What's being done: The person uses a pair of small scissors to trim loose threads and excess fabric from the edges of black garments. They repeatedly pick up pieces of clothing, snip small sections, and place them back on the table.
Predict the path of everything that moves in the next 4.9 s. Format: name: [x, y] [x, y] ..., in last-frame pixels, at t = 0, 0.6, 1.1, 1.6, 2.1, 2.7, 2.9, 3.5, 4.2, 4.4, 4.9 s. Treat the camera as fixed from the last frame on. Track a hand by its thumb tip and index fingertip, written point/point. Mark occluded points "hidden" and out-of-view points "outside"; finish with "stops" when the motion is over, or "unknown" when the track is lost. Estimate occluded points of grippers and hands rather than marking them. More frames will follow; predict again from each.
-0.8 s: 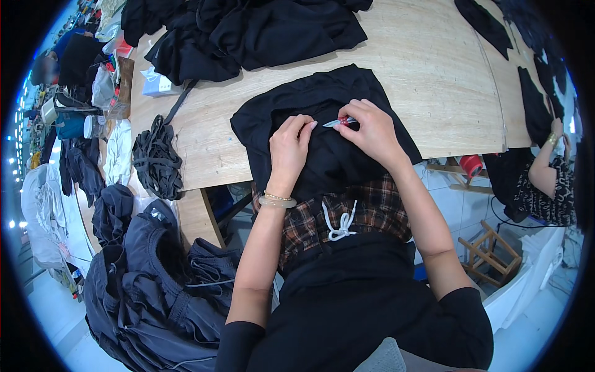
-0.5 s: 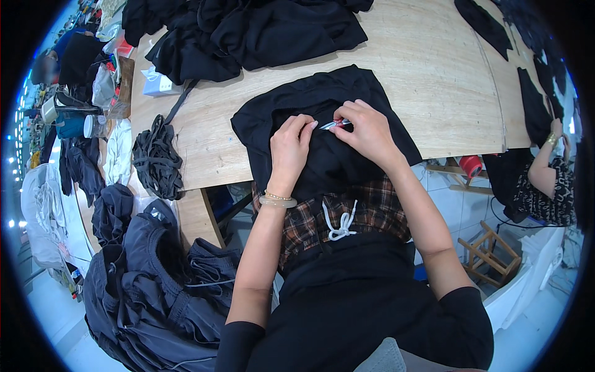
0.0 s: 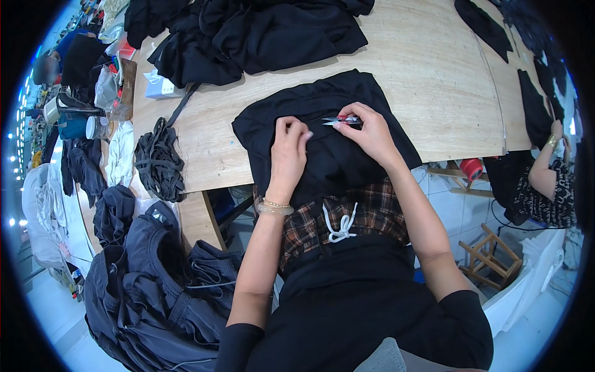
small red-handled thread snips: [341, 120] [343, 116] [342, 117] [337, 120] [330, 122] [351, 108] [352, 107] [328, 123] [341, 107] [344, 101] [345, 101]
left hand: [309, 133]/[305, 127] [301, 122]/[299, 122] [309, 122]/[306, 120] [303, 121]/[298, 118] [305, 121]/[299, 116] [317, 123]/[311, 115] [307, 127]/[305, 125] [303, 121]/[299, 124] [297, 122]/[298, 123] [314, 129]/[305, 125] [321, 167]/[310, 161]
right hand: [338, 126]/[345, 118] [341, 123]/[347, 114] [339, 123]/[346, 113] [335, 127]/[340, 115] [329, 131]/[334, 117] [354, 100]/[348, 100] [353, 100]/[349, 100] [331, 127]/[336, 120] [336, 112]/[340, 106] [341, 102]/[343, 102] [341, 103]/[344, 103]

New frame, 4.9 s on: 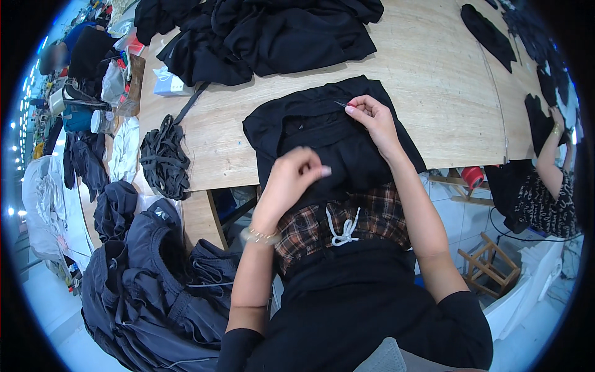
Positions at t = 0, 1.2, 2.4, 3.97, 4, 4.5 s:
small red-handled thread snips: [350, 107] [349, 105] [350, 105] [333, 120] [333, 120] [325, 122]
left hand: [326, 171]/[315, 165] [294, 122]/[304, 127] [181, 310]/[298, 342] [308, 127]/[306, 122] [309, 127]/[307, 123] [305, 124]/[304, 122]
right hand: [346, 109]/[348, 108] [347, 107]/[348, 107] [345, 105]/[347, 106] [335, 125]/[337, 116] [336, 125]/[338, 116] [327, 126]/[328, 116]

